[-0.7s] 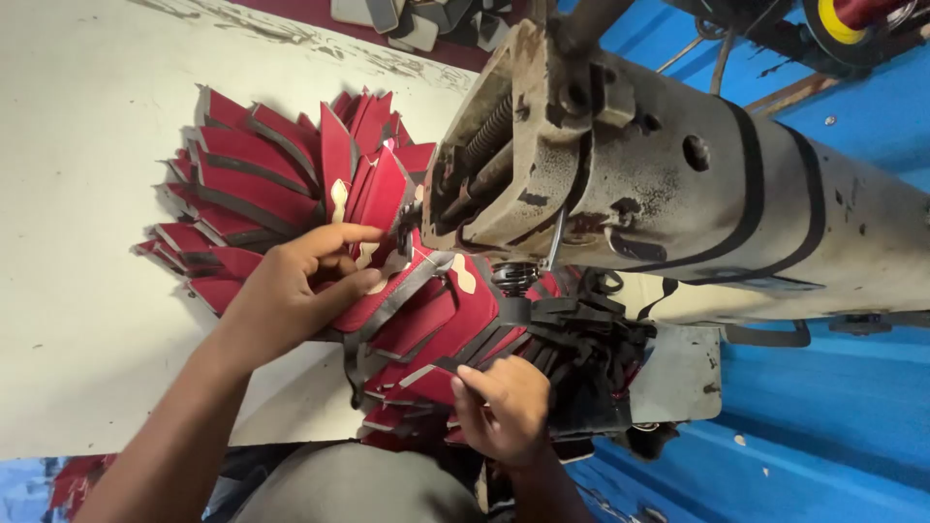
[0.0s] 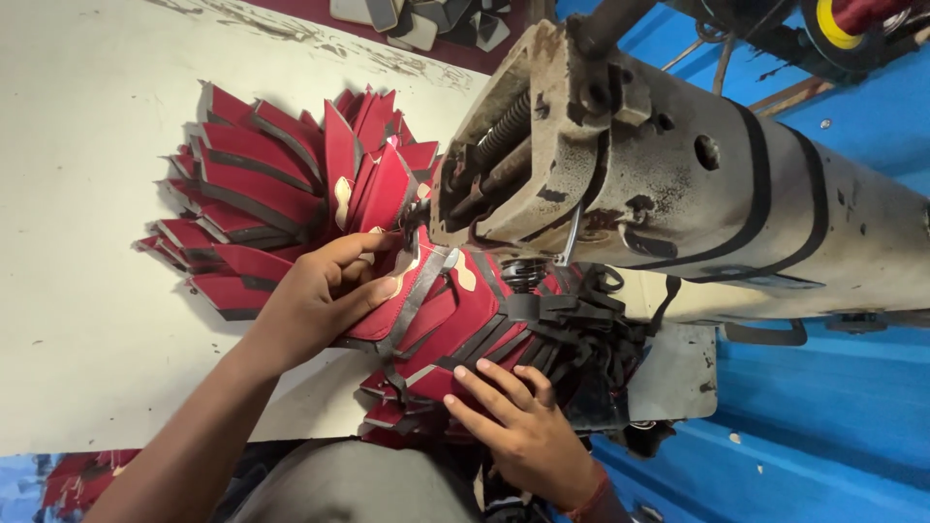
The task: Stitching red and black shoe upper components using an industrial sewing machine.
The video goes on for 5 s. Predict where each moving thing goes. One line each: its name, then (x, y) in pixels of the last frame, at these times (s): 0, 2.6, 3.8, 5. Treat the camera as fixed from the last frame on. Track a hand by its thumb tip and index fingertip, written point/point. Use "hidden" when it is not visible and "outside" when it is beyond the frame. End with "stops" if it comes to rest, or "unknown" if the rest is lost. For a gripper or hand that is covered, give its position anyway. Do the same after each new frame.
red and black shoe upper: (403, 295) (317, 206) stops
red and black shoe upper: (471, 308) (471, 308) (415, 294) (394, 283)
left hand: (390, 286)/(397, 249) (369, 263)/(353, 244) (370, 251)/(371, 215) (369, 276)/(394, 246)

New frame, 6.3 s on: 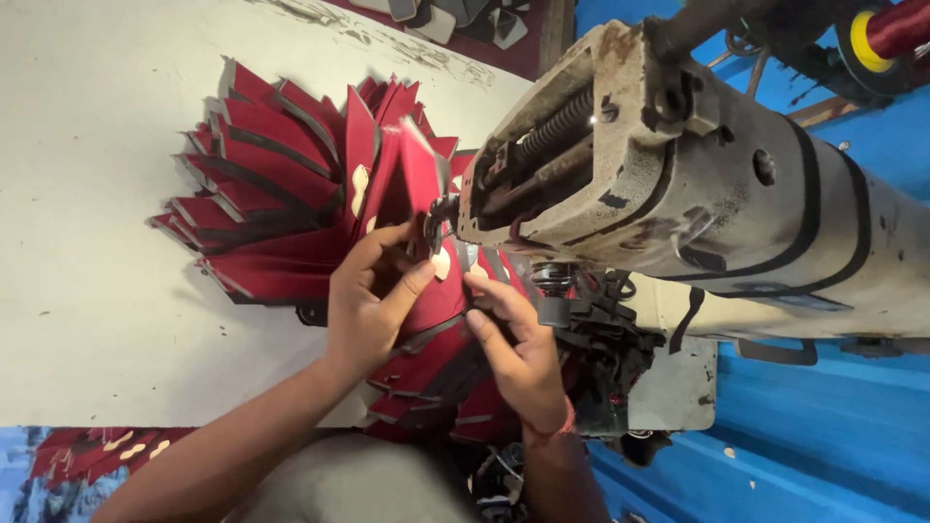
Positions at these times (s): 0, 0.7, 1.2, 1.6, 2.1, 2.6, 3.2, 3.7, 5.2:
red and black shoe upper: (436, 261) (425, 252) (424, 247) (427, 245) (422, 266) (412, 268) (432, 265) (425, 261) (415, 232)
left hand: (428, 270)/(418, 234) (414, 239)/(424, 215) (408, 235)/(397, 212) (374, 203)/(377, 167) (394, 255)/(414, 247) (398, 264)/(411, 250) (414, 273)/(406, 261) (409, 257)/(408, 233) (389, 233)/(380, 238)
right hand: (472, 320)/(469, 280) (449, 326)/(446, 278) (395, 368)/(409, 302) (420, 348)/(413, 327) (457, 337)/(465, 300) (387, 379)/(388, 320) (471, 338)/(469, 292) (430, 344)/(445, 291) (484, 280)/(468, 248)

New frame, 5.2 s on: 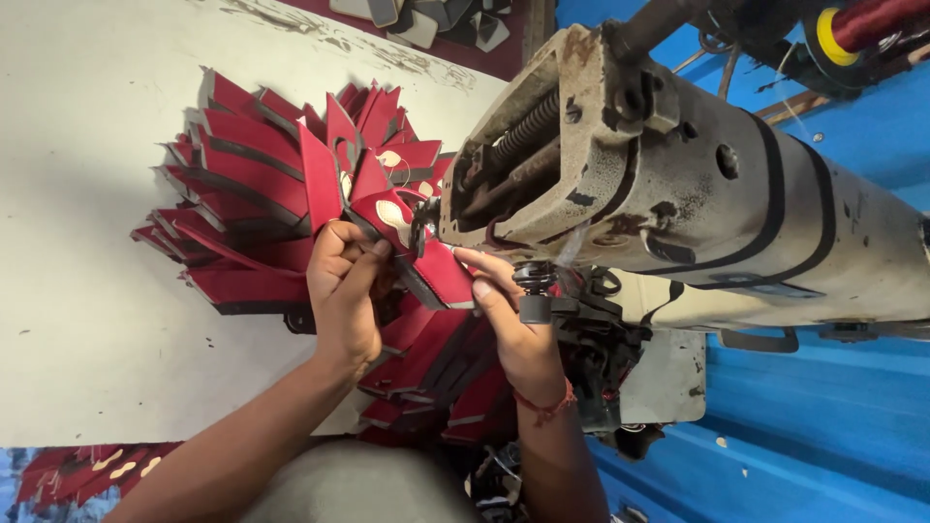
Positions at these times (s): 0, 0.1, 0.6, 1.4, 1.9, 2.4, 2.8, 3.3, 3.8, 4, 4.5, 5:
red and black shoe upper: (407, 240) (407, 240) (414, 243) (407, 281) (408, 278) (410, 268) (363, 201) (362, 228) stops
red and black shoe upper: hidden hidden hidden (494, 288) (494, 288) (494, 288) (494, 288) (494, 288) (458, 361) (404, 341) (419, 286) (410, 269)
left hand: (381, 241)/(372, 247) (381, 242)/(372, 247) (432, 310)/(397, 260) (381, 260)/(402, 226) (399, 280)/(415, 228) (405, 278)/(423, 213) (365, 209)/(379, 172) (406, 315)/(395, 295) (423, 415)/(436, 379) (401, 326)/(399, 310) (389, 287)/(390, 262) (395, 284)/(412, 256)
right hand: (476, 285)/(459, 254) (478, 282)/(460, 254) (463, 303)/(457, 266) (379, 474)/(358, 409) (727, 376)/(744, 366) outside outside (852, 350)/(894, 341) (456, 420)/(485, 374) (461, 376)/(453, 350) (434, 358)/(432, 324) (387, 355)/(393, 306)

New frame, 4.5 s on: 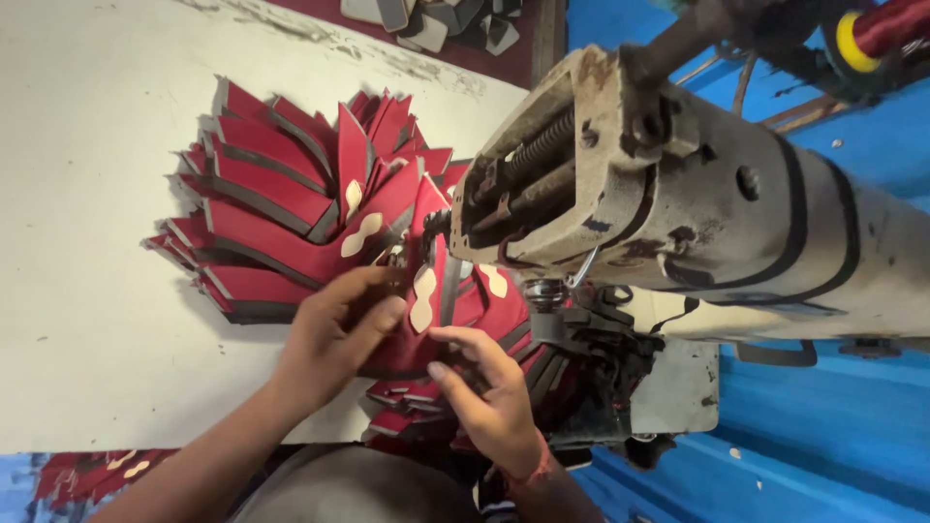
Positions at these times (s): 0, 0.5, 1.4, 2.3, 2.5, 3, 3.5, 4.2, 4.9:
red and black shoe upper: (421, 298) (412, 281) (421, 282) (412, 278) (418, 263) (418, 263) (428, 265) (414, 285) (410, 280)
left hand: (390, 298)/(391, 271) (397, 295)/(414, 266) (408, 295)/(411, 265) (401, 258)/(421, 229) (408, 256)/(420, 232) (402, 258)/(392, 240) (354, 208)/(361, 188) (367, 246)/(389, 254) (391, 280)/(405, 261)
right hand: (437, 369)/(435, 335) (388, 367)/(395, 317) (442, 358)/(440, 308) (419, 350)/(425, 295) (441, 340)/(442, 292) (390, 387)/(394, 336) (423, 376)/(419, 340) (590, 324)/(602, 305) (381, 400)/(379, 339)

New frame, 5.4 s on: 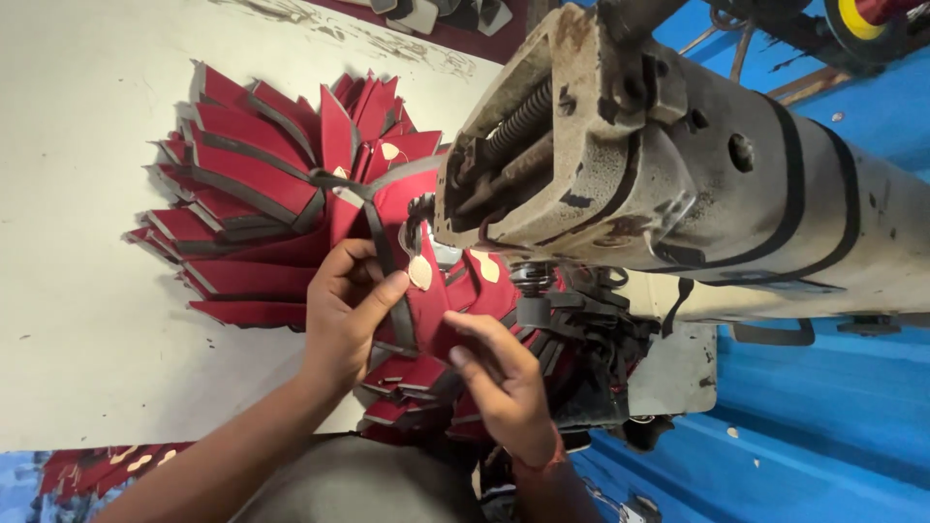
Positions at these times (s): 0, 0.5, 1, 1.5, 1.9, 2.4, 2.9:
red and black shoe upper: (414, 254) (416, 253) (407, 251) (405, 236) (401, 230) (402, 230) (392, 236)
left hand: (403, 279)/(393, 259) (399, 260)/(393, 240) (395, 233)/(409, 213) (387, 242)/(379, 227) (391, 268)/(370, 240) (405, 290)/(376, 243) (361, 191)/(368, 140)
right hand: (455, 355)/(449, 319) (432, 358)/(444, 299) (395, 374)/(415, 293) (454, 332)/(453, 279) (479, 307)/(468, 270) (479, 303)/(470, 267) (504, 286)/(528, 278)

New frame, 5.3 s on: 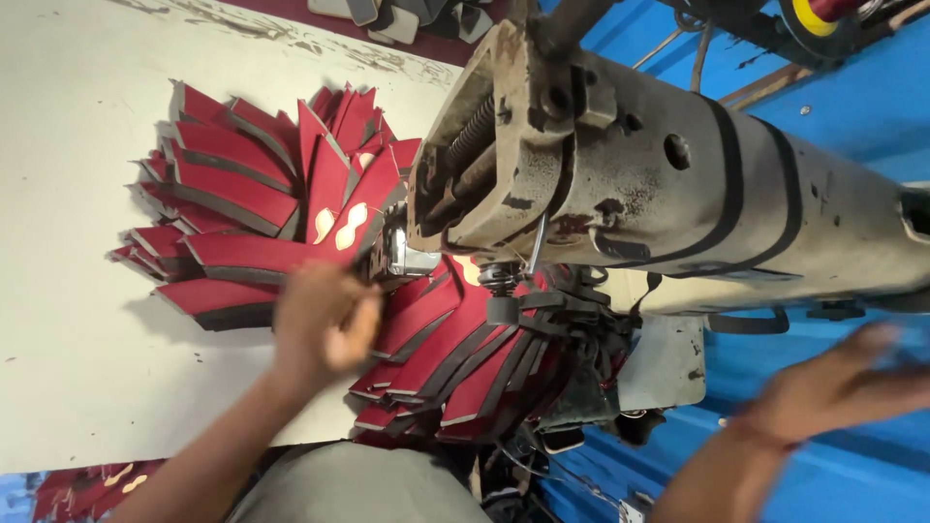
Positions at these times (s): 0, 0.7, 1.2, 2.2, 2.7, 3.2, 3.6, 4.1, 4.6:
red and black shoe upper: (468, 305) (382, 377) (392, 295) (380, 286) (402, 271) (391, 266) (389, 255) (390, 260) (394, 262)
left hand: (377, 307)/(378, 289) (384, 356)/(386, 335) (352, 283)/(357, 258) (361, 287)/(376, 262) (390, 286)/(376, 256) (371, 260)/(389, 225) (374, 250)/(384, 230) (370, 249)/(363, 232) (365, 260)/(362, 235)
right hand: (823, 345)/(880, 336) (425, 428)/(412, 386) (413, 363)/(413, 317) (388, 356)/(390, 310) (451, 318)/(436, 296) (403, 346)/(403, 301) (417, 334)/(416, 292) (365, 381)/(367, 326) (393, 361)/(388, 323)

